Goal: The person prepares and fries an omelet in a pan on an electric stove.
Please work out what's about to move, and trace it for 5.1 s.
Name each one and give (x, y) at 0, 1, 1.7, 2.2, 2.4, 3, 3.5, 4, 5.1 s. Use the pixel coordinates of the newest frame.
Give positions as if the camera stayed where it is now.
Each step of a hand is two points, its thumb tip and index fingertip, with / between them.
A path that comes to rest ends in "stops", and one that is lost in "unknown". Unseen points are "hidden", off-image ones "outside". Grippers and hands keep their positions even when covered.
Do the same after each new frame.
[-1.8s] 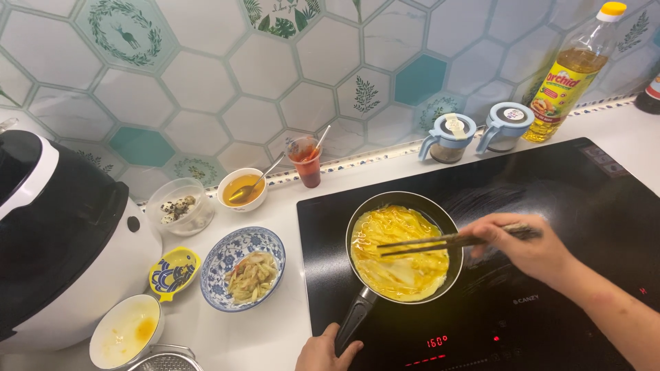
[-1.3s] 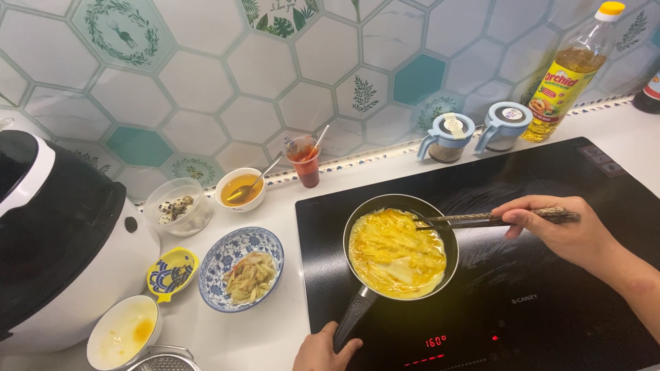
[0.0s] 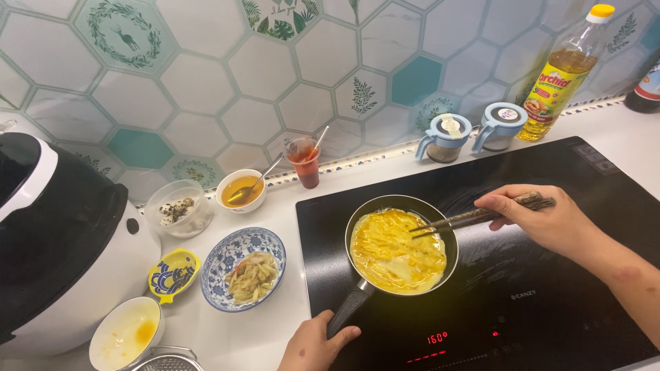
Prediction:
pair of dark chopsticks: (482, 215) (445, 233) (432, 225) (491, 209) (490, 207) (477, 231) (488, 219) (427, 240) (510, 206)
left hand: (358, 331)/(333, 334) (349, 331)/(337, 311) (349, 320)/(338, 308) (348, 317)/(337, 305) (347, 316)/(337, 306) (346, 318)/(335, 309) (346, 318)/(334, 311) (345, 319)/(335, 308) (345, 337)/(333, 318)
right hand: (490, 203)/(480, 208) (457, 229)/(446, 229) (448, 208)/(433, 215) (498, 198)/(486, 199) (496, 201)/(492, 202) (475, 232)/(471, 223) (485, 210)/(484, 209) (442, 227)/(429, 231) (510, 176)/(508, 195)

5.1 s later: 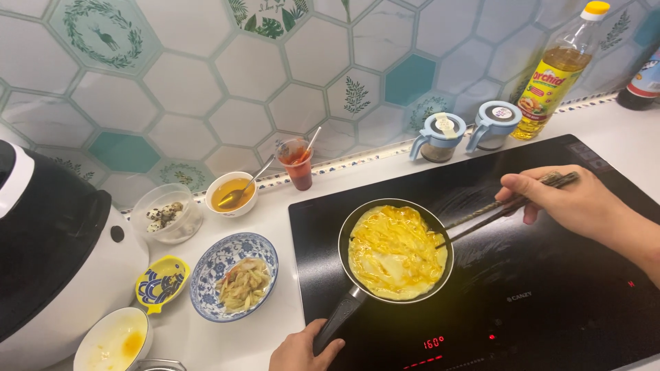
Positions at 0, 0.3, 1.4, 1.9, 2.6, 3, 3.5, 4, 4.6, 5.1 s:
pair of dark chopsticks: (505, 208) (500, 218) (513, 262) (462, 242) (506, 237) (448, 227) (445, 222) (457, 217) (511, 238) (488, 291)
left hand: (339, 344)/(327, 324) (341, 343)/(328, 322) (349, 340)/(335, 320) (344, 342)/(332, 321) (341, 342)/(332, 321) (341, 340)/(331, 320) (342, 340)/(330, 320) (343, 339)/(331, 319) (343, 333)/(329, 318) (348, 334)/(337, 320)
right hand: (506, 178)/(503, 197) (492, 185)/(501, 210) (549, 254)/(531, 273) (507, 236)/(478, 241) (536, 213)/(516, 234) (488, 216)/(461, 223) (486, 204)/(458, 217) (483, 200)/(468, 208) (529, 203)/(524, 229) (534, 288)/(508, 301)

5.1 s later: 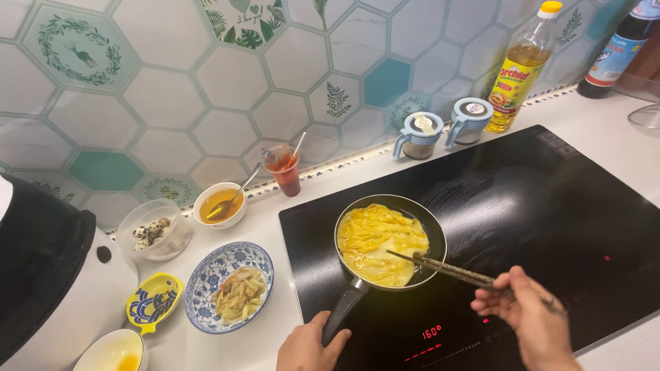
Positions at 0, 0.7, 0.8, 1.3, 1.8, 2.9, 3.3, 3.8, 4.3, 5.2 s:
pair of dark chopsticks: (474, 278) (468, 265) (459, 257) (453, 244) (476, 237) (464, 228) (507, 225) (491, 248) (493, 257) (442, 233)
yellow omelet: (382, 244) (387, 243) (387, 243) (383, 241) (393, 240) (392, 237) (393, 238) (393, 239) (394, 236) (379, 233)
right hand: (516, 271)/(493, 286) (510, 267)/(483, 270) (504, 260)/(473, 259) (503, 243)/(465, 245) (532, 236)/(489, 239) (491, 223)/(470, 225) (526, 211)/(510, 215) (489, 217)/(492, 245) (504, 236)/(495, 262) (483, 220)/(453, 229)

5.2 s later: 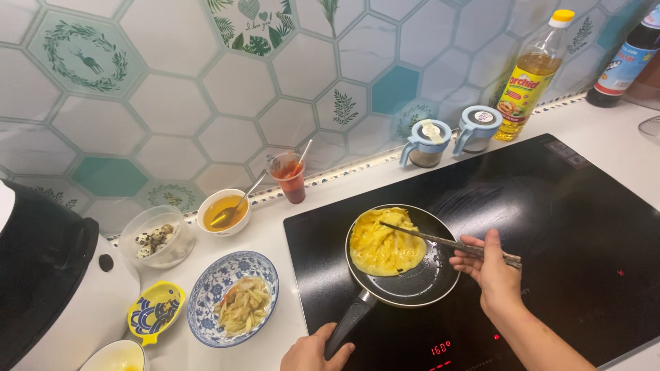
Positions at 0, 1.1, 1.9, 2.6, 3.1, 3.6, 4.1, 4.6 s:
pair of dark chopsticks: (451, 243) (468, 300) (485, 270) (506, 246) (456, 245) (426, 270) (434, 267) (485, 241)
yellow omelet: (386, 242) (388, 256) (401, 257) (405, 258) (405, 260) (399, 266) stops
right hand: (493, 231)/(461, 239) (501, 291)/(474, 291) (492, 272)/(486, 272) (527, 231)/(509, 241) (486, 237)/(466, 241) (454, 261)/(437, 263) (457, 262)/(442, 261) (507, 223)/(488, 228)

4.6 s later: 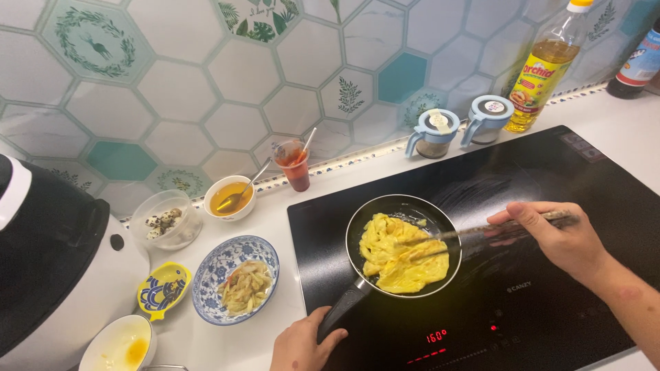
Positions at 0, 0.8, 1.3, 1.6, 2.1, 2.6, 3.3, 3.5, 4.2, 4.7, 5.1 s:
pair of dark chopsticks: (487, 232) (477, 235) (430, 235) (459, 208) (489, 221) (471, 226) (484, 211) (443, 215) (431, 241) (478, 224) (433, 247)
left hand: (343, 333)/(329, 309) (434, 362)/(414, 356) (349, 323)/(323, 303) (341, 323)/(320, 318) (342, 324)/(321, 321) (341, 323)/(321, 322) stops
right hand: (510, 214)/(491, 218) (503, 209)/(484, 222) (451, 221)/(437, 226) (479, 187)/(463, 199) (501, 200)/(490, 212) (519, 201)/(499, 219) (519, 189)/(503, 204) (474, 191)/(461, 203) (453, 227)/(443, 235) (499, 200)/(490, 214) (447, 242)/(443, 246)

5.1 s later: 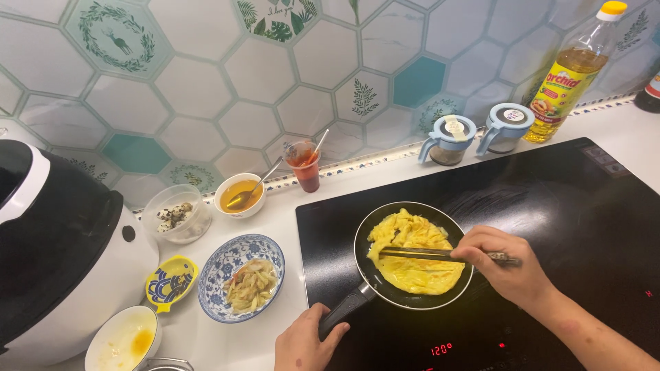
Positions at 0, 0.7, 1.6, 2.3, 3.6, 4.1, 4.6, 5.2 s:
pair of dark chopsticks: (450, 256) (443, 223) (456, 253) (526, 228) (499, 230) (480, 225) (523, 230) (527, 231)
left hand: (346, 327)/(327, 321) (348, 326)/(329, 320) (347, 326)/(327, 321) (348, 325)/(329, 316) (351, 330)/(332, 314) (344, 322)/(327, 305) stops
right hand: (464, 251)/(459, 255) (467, 206)/(457, 214) (476, 248)/(473, 252) (534, 191)/(528, 210) (540, 195)/(521, 214) (482, 225)/(480, 222) (526, 215)/(522, 220) (556, 208)/(538, 220)

